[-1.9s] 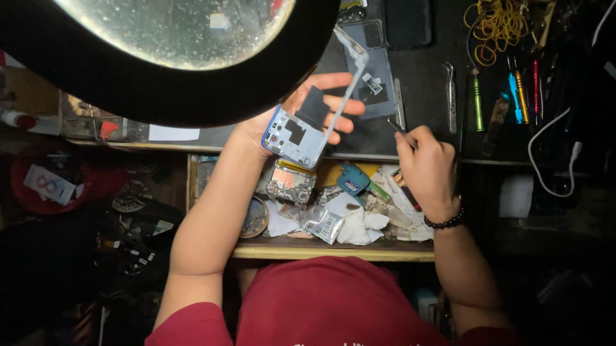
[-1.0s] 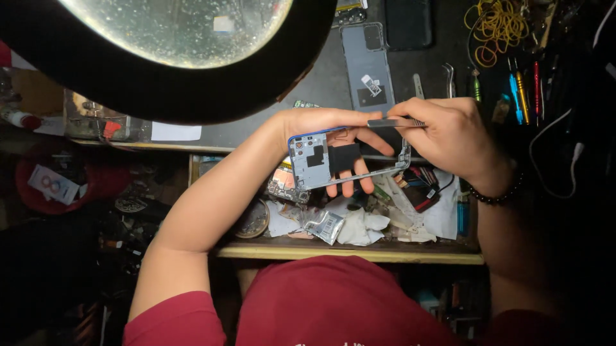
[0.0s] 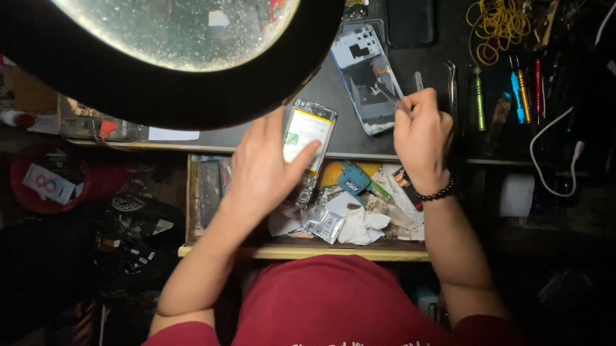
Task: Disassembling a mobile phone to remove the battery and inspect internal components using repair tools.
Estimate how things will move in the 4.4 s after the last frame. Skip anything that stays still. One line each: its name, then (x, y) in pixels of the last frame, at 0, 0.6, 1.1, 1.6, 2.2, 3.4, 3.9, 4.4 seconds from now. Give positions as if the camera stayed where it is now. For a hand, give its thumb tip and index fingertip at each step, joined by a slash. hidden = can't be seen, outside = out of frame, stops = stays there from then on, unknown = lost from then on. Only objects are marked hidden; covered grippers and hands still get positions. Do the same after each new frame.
blue phone midframe: (367, 79) (365, 77) (357, 79) (351, 90) stops
phone body with battery: (307, 144) (312, 143) (304, 144) (295, 143) (295, 141) (314, 132) (361, 74) (332, 93)
metal scalpel: (393, 99) (383, 99) (366, 93) (362, 96) (354, 83) (367, 91) (433, 98) (400, 125)
translucent phone back cover: (369, 65) (369, 65) (358, 69) (354, 80) hidden hidden hidden hidden
left hand: (321, 144)/(281, 105) (325, 176)/(298, 124) (316, 176)/(286, 122) (304, 172)/(273, 116) (311, 159)/(277, 112) (319, 171)/(301, 100) (301, 115)/(291, 95) (331, 101)/(311, 71)
right hand: (408, 105)/(410, 109) (396, 106)/(402, 111) (376, 96)/(384, 76) (376, 97)/(373, 76) (361, 88)/(367, 89) (360, 102)/(341, 99) (396, 104)/(406, 105) (381, 123)/(382, 113)

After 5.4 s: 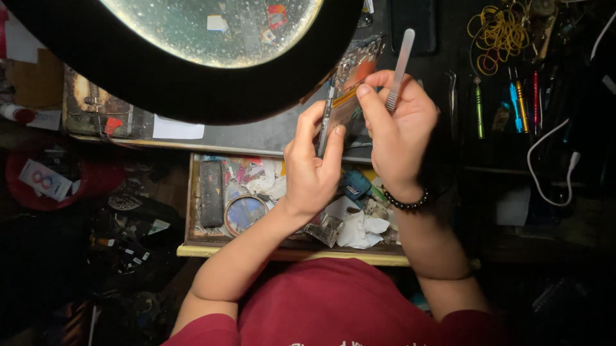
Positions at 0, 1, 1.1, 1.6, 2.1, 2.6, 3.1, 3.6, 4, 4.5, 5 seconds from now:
phone body with battery: (346, 99) (306, 122) (304, 122) (316, 123) (318, 125) (322, 127) (325, 129) (330, 127) (334, 113) (333, 110) (316, 108)
metal scalpel: (398, 77) (441, 106) (441, 113) (373, 108) (367, 108) (377, 112) (386, 112) (438, 108) (359, 149) (337, 151) (410, 99)
small white sticker: hidden hidden hidden (336, 85) (339, 88) (343, 89) (348, 93) (406, 65) (335, 116) (326, 114) (312, 117)
left hand: (335, 127)/(330, 104) (304, 93)/(340, 86) (310, 101)/(352, 95) (324, 114)/(369, 113) (325, 113)/(369, 118) (328, 113)/(373, 122) (328, 114)/(368, 133) (322, 120)/(340, 124) (327, 114)/(328, 89) (328, 117)/(323, 91) (308, 100)/(303, 78)
right hand: (362, 86)/(368, 79) (434, 118)/(431, 87) (420, 111)/(404, 124) (377, 110)/(365, 93) (376, 106)/(354, 98) (383, 106)/(352, 90) (365, 100)/(368, 78) (415, 79)/(420, 80) (353, 118)/(341, 115) (337, 137)/(332, 126) (414, 116)/(416, 107)

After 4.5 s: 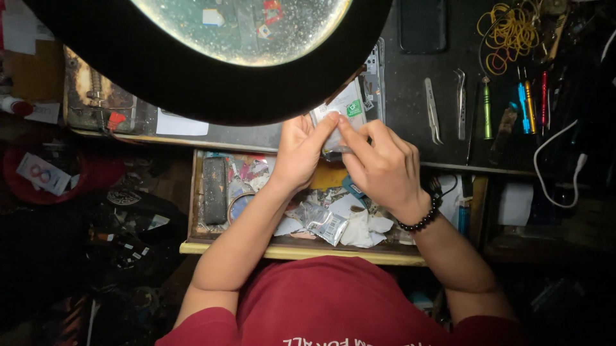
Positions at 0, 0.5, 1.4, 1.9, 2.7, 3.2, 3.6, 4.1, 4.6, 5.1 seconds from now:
phone body with battery: (342, 108) (324, 106) (325, 105) (331, 104) (319, 106) (331, 105) (342, 103) (349, 103) (352, 106) (344, 111)
metal scalpel: (346, 151) (420, 98) (406, 101) (411, 101) (409, 100) (415, 108) stops
small white sticker: (335, 112) (320, 115) (323, 123) (327, 125) (314, 118) (326, 123) (340, 118) (347, 121) (348, 126) (342, 132)
left hand: (335, 115)/(330, 89) (316, 97)/(311, 74) (324, 105)/(325, 85) (331, 110)/(325, 84) (309, 97)/(311, 86) (329, 102)/(330, 85) (334, 109)/(335, 85) (340, 111)/(340, 86) (340, 110)/(344, 88) (348, 111)/(354, 96)
right hand: (346, 136)/(340, 125) (423, 115)/(425, 106) (414, 112)/(410, 104) (414, 111)/(417, 109) (411, 118)/(416, 105) (372, 121)/(369, 104) (362, 124)/(370, 95) (359, 131)/(380, 97) (370, 130)/(380, 105) (394, 111)/(393, 99)

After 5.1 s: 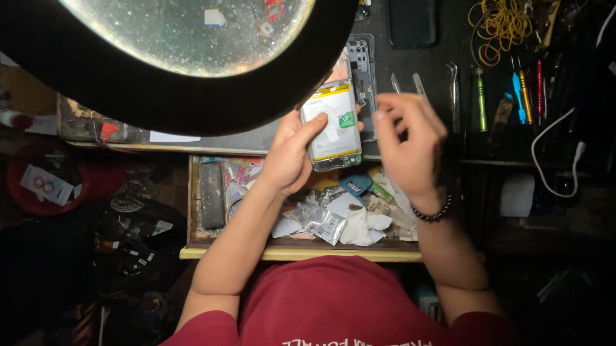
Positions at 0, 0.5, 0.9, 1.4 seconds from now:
right hand: (382, 109)/(379, 98) (492, 109)/(486, 112) (496, 118)/(507, 120) (495, 130)/(508, 133)

